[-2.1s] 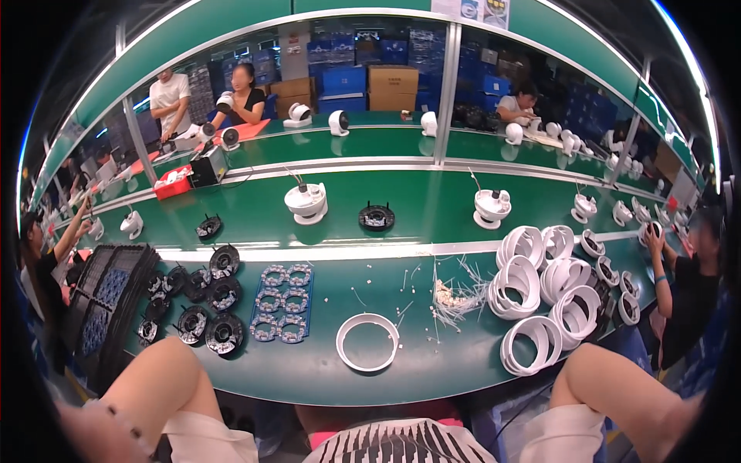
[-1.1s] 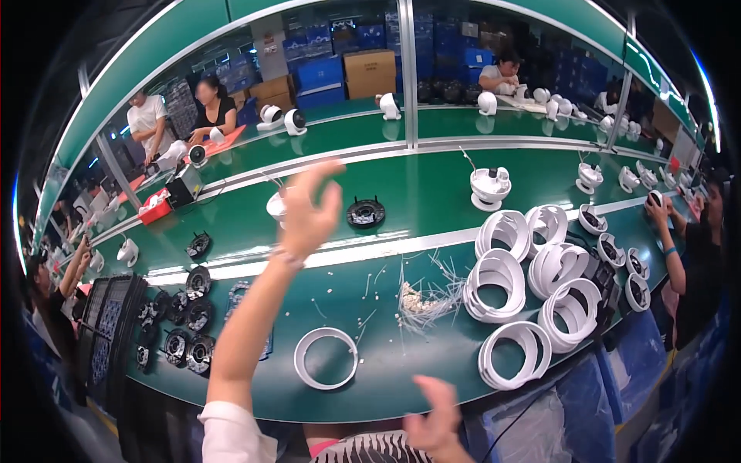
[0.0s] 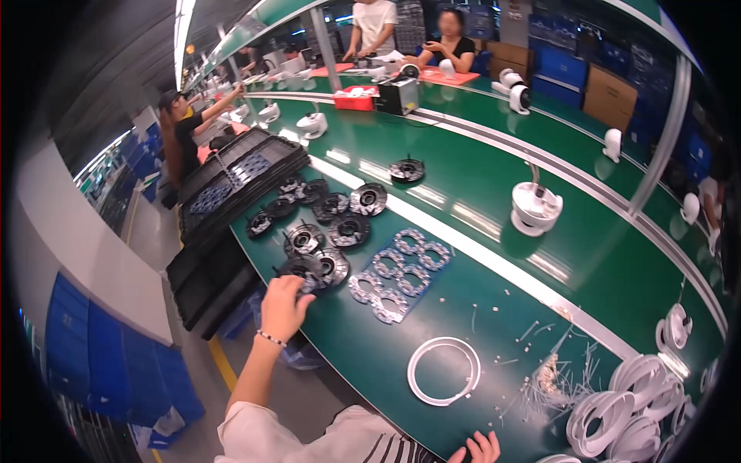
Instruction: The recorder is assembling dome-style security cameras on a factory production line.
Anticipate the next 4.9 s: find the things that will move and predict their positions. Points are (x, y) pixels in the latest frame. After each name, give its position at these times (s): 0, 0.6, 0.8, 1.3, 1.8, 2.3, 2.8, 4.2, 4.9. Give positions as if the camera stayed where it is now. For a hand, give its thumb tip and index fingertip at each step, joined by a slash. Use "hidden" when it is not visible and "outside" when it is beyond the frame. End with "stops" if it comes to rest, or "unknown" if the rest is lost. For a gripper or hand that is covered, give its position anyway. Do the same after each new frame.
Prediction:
black round camera insert with circuit board: (300, 273) (272, 245) stops
black round camera insert with circuit board: (406, 170) (406, 170) (406, 170) (448, 190) (441, 302) (450, 327) (449, 322) (467, 376) (474, 369)
white plastic housing ring: (443, 370) (443, 370) (443, 370) (443, 370) (443, 370) (454, 399) (461, 388) (468, 379) (474, 370)
left hand: (310, 298)/(301, 282) (335, 192)/(331, 180) (404, 173)/(404, 158) (443, 186)/(439, 180) (429, 296)/(439, 276) (435, 326)/(442, 302) (433, 332)/(438, 301) (461, 337)/(486, 359) (465, 343)/(491, 356)
right hand: (468, 447)/(474, 440) (419, 414)/(441, 392) (428, 403)/(424, 397) (442, 421)/(442, 415) (419, 421)/(431, 407) (417, 425)/(474, 387) (431, 412)/(500, 376) (430, 406)/(509, 364) (435, 400)/(514, 353)

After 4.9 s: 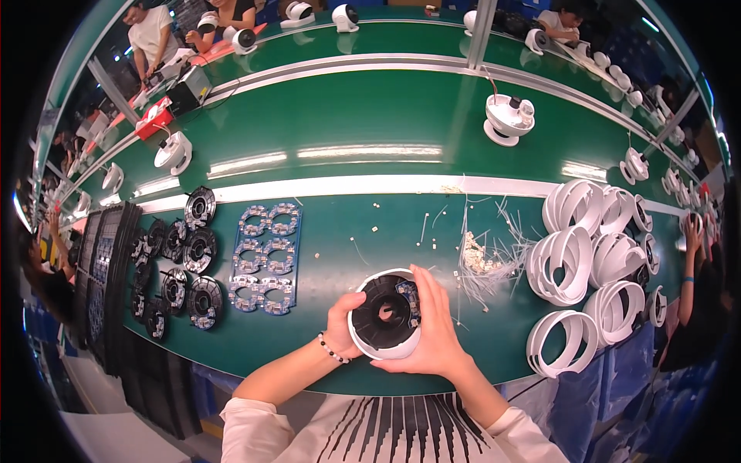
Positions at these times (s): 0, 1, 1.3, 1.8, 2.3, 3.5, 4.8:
black round camera insert with circuit board: (386, 313) (407, 323) (413, 301) (440, 213) (408, 137) (473, 151) (473, 151)
white plastic housing ring: (387, 315) (410, 326) (417, 299) (441, 210) (407, 135) (470, 152) (470, 152)
black round camera insert with circuit board: (204, 301) (204, 301) (204, 301) (204, 301) (204, 301) (210, 303) (299, 280)
white plastic housing ring: (559, 344) (559, 344) (559, 344) (559, 344) (559, 344) (458, 352) (414, 314)
left hand: (359, 291)/(399, 282) (388, 272)/(420, 288) (377, 256)/(395, 272) (383, 181)/(399, 198) (368, 132)/(375, 146) (208, 299)/(194, 286) (288, 292)/(274, 268)
right hand: (378, 359)/(417, 268) (431, 347)/(439, 336) (443, 334)/(437, 328) (471, 361)/(491, 333) unknown

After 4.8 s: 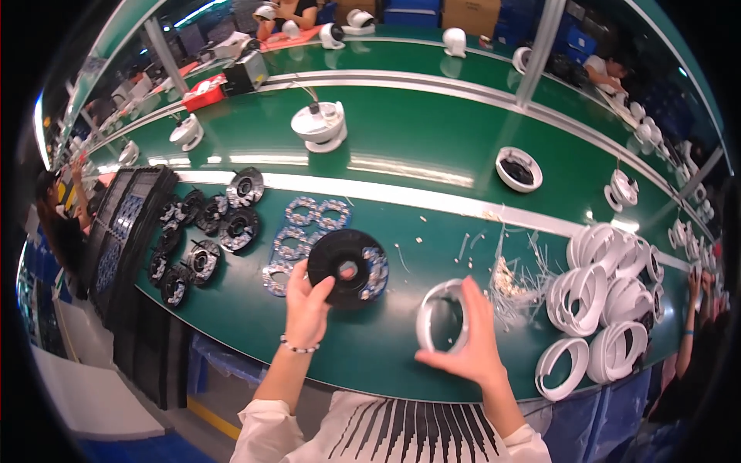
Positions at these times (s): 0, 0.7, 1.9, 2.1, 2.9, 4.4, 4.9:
black round camera insert with circuit board: (347, 269) (426, 318) (430, 315) (432, 314) (427, 313) (484, 325) (485, 331)
white plastic housing ring: (446, 318) (426, 319) (431, 320) (432, 320) (425, 312) (484, 330) (486, 336)
left hand: (331, 278)/(320, 254) (381, 277)/(431, 285) (387, 281)/(429, 275) (367, 281)/(429, 278) (378, 306)/(412, 286) (454, 323)/(463, 299) (454, 315)/(460, 302)
right hand: (423, 354)/(466, 283) (398, 369)/(465, 283) (417, 367)/(458, 286) (412, 368)/(461, 283) (401, 350)/(459, 287) (501, 292)/(498, 297) (501, 298)/(498, 298)

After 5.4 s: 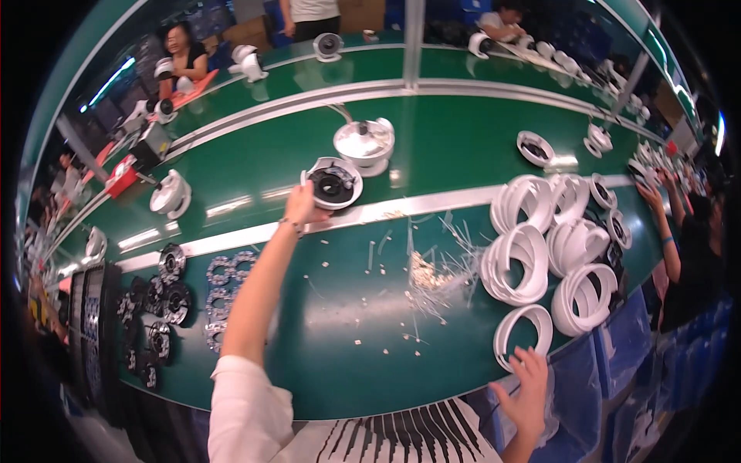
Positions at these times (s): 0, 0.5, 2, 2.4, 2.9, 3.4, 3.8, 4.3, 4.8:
black round camera insert with circuit board: (332, 185) (477, 169) stops
white plastic housing ring: (332, 183) (478, 168) stops
black round camera insert with circuit board: (176, 303) (176, 303) (221, 292) (349, 308) (341, 313) (335, 315) (336, 322) (332, 326) (343, 320)
white plastic housing ring: (522, 337) (522, 345) (370, 368) (354, 310) (343, 315) (351, 309) (343, 324) (333, 328) (345, 323)
left hand: (310, 179)/(319, 190) (215, 221)/(210, 216) (210, 285)/(210, 277) (329, 307)/(347, 290) (311, 294)/(353, 287) (309, 298)/(350, 286) (316, 301)/(351, 283) (293, 310)/(355, 295) (324, 320)/(346, 275)
right hand: (499, 382)/(514, 360) (520, 378)/(521, 364) (398, 399)/(375, 334) (351, 355)/(396, 271) (339, 357)/(373, 275) (350, 352)/(392, 271) (340, 371)/(380, 287) (338, 373)/(366, 284) (331, 362)/(377, 292)

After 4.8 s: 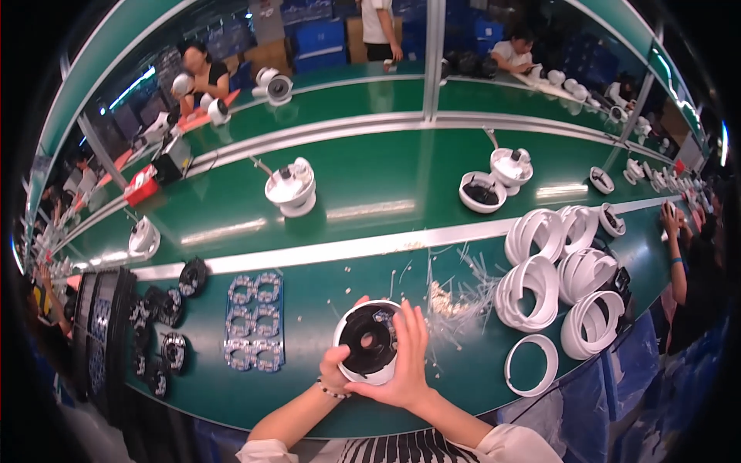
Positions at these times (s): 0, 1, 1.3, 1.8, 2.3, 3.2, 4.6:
black round camera insert with circuit board: (369, 339) (384, 208) stops
white plastic housing ring: (372, 343) (385, 206) stops
black round camera insert with circuit board: (192, 277) (192, 277) (191, 272) (208, 285) (201, 267) (364, 339) (355, 340)
white plastic housing ring: (531, 365) (530, 366) (437, 387) (396, 397) (395, 396) (376, 337) (362, 341)
left hand: (345, 340)/(367, 298) (336, 228)/(331, 214) (202, 280)/(200, 264) (213, 276)/(195, 267) (201, 264)/(190, 259) (329, 312)/(371, 308) (333, 343)/(367, 317)
right hand: (348, 381)/(398, 315) (520, 394)/(525, 394) (423, 412)/(440, 415) (388, 418)/(390, 358) (395, 422)/(402, 362) (368, 386)/(415, 298) (339, 375)/(394, 304)

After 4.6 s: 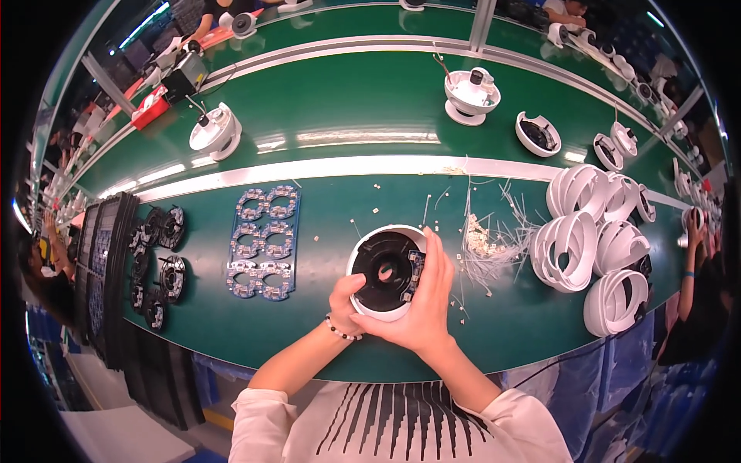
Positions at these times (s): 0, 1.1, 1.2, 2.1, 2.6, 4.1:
black round camera insert with circuit board: (386, 271) (364, 262) (367, 261) (391, 280) (381, 272) (373, 268)
white plastic housing ring: (390, 272) (382, 260) (382, 260) (374, 281) (389, 275) (381, 269)
left hand: (357, 273)/(396, 244) (322, 236)/(371, 215) (322, 236)/(371, 213) (341, 238)/(378, 227) (343, 240)/(390, 236) (348, 257)/(389, 240)
right hand: (358, 311)/(434, 233) (366, 315)/(416, 206) (368, 314)/(416, 207) (368, 338)/(401, 235) (380, 327)/(409, 226) (372, 315)/(408, 221)

